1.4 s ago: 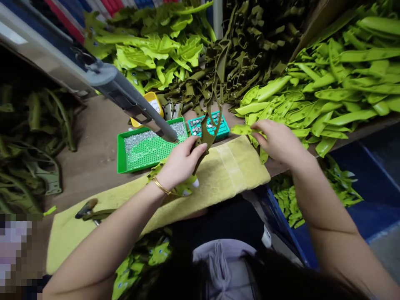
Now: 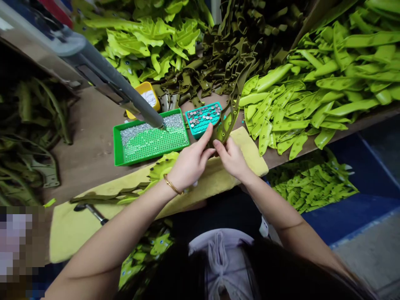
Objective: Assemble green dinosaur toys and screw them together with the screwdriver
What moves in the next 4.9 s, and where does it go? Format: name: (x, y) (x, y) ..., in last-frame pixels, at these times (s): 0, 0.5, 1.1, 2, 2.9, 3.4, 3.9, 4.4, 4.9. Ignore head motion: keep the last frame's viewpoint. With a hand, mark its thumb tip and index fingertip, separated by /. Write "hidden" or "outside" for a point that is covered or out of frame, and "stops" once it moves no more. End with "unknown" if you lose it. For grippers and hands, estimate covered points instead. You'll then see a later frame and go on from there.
green dinosaur toy bow with olive frame: (170, 172) (178, 171) (153, 189) hidden (160, 188) (172, 193) (178, 189) (163, 193) (146, 187)
lime green limb cover with pegs: (224, 127) (219, 127) (204, 158) hidden hidden hidden hidden hidden hidden
lime green limb cover with screw holes: hidden hidden hidden (206, 170) (208, 155) (214, 160) (214, 159) (212, 147) (199, 168)
gray electric screwdriver: (112, 82) (112, 82) (112, 82) (112, 82) (112, 82) (112, 82) (112, 82) (112, 82) (139, 94)
left hand: (214, 151)/(213, 127) (214, 149)/(211, 139) (199, 172)/(200, 170) unknown
right hand: (217, 138)/(216, 138) (229, 117)/(224, 130) (247, 118)/(246, 117) (204, 175)/(201, 162) (209, 158)/(213, 151) (218, 154)/(220, 159) (229, 143)/(225, 153) (196, 173)/(200, 181) (113, 117)/(123, 104)

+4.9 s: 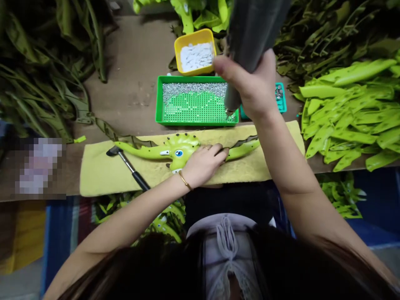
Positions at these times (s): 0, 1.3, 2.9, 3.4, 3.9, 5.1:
green dinosaur toy bow with olive frame: (184, 152) (182, 145) (181, 146) (182, 145) stops
lime green limb cover with screw holes: (242, 150) (241, 142) (234, 144) (238, 142) (237, 141) hidden
gray electric screwdriver: (250, 37) (313, 133) (284, 142) (278, 96) (278, 65) (222, 50)
left hand: (222, 160)/(228, 152) (221, 153)/(224, 144) (220, 152)/(218, 142) (221, 151)/(219, 142) (222, 152)/(220, 141) (216, 151)/(214, 141)
right hand: (207, 59)/(216, 46) (278, 129)/(300, 113) (236, 149)/(259, 118) (239, 102)/(261, 73) (230, 81)/(240, 61) (182, 70)/(198, 51)

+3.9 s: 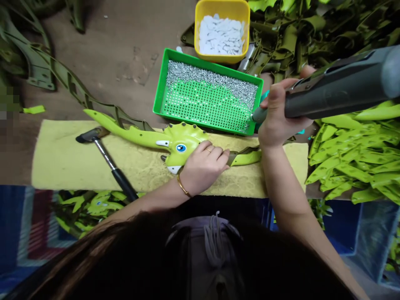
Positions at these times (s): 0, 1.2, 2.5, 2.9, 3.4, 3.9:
green dinosaur toy bow with olive frame: (186, 147) (185, 146) (185, 149) (194, 149) stops
gray electric screwdriver: (328, 90) (286, 57) (245, 220) (285, 44) (268, 98) (251, 125)
left hand: (229, 165)/(228, 152) (223, 166)/(224, 154) (176, 160)/(169, 157) (184, 160)/(178, 158) stops
right hand: (267, 92)/(284, 69) (228, 70)/(256, 46) (189, 194)/(207, 150) (234, 46)/(245, 49) (248, 80)/(280, 38) (188, 137)/(207, 99)

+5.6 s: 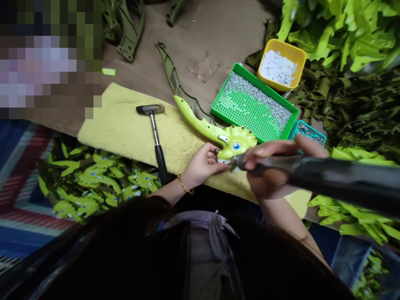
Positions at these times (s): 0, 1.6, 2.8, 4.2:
green dinosaur toy bow with olive frame: (239, 146) (242, 160) (234, 162) (231, 160)
gray electric screwdriver: (325, 178) hidden (310, 111) (288, 66)
left hand: (231, 168)/(219, 154) (220, 138)/(211, 132) (218, 135)/(212, 131) (211, 126)/(201, 125)

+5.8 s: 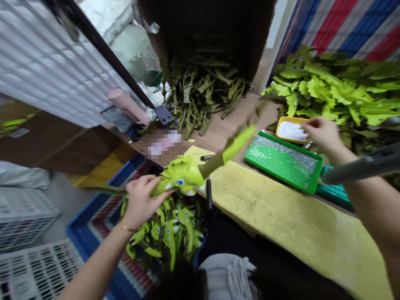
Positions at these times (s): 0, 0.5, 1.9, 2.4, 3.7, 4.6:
green dinosaur toy bow with olive frame: (184, 177) (210, 165) (187, 182) (181, 218) (194, 201) (166, 225)
lime green limb cover with screw holes: (239, 142) (234, 114) (201, 128) (205, 168) (213, 161) hidden
black-handled hammer: (209, 185) hidden (209, 183) (224, 184) (216, 196) (249, 187)
small white plastic horn: (304, 127) (260, 187) hidden hidden hidden hidden
left hand: (171, 191)/(169, 182) (202, 187)/(206, 190) (180, 203)/(183, 205) (174, 234)/(168, 234) (187, 219)/(181, 216) (171, 231)/(167, 232)
right hand: (306, 129)/(307, 128) (251, 190)/(251, 185) (202, 195)/(210, 182) (235, 204)/(230, 187) (226, 218)/(220, 203) (251, 209)/(254, 193)

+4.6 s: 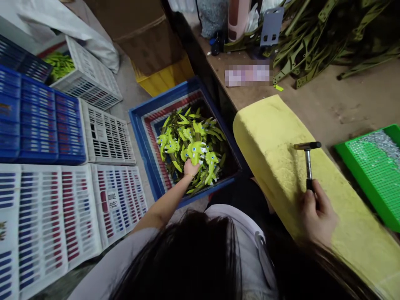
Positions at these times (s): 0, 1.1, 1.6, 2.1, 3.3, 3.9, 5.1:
black-handled hammer: (309, 173) (288, 146) stops
lime green dinosaur head half shell: hidden hidden hidden outside outside (398, 236) (376, 249)
left hand: (199, 159)/(195, 158) (275, 222)/(279, 225) unknown
right hand: (305, 193)/(314, 183) outside/(338, 286) unknown

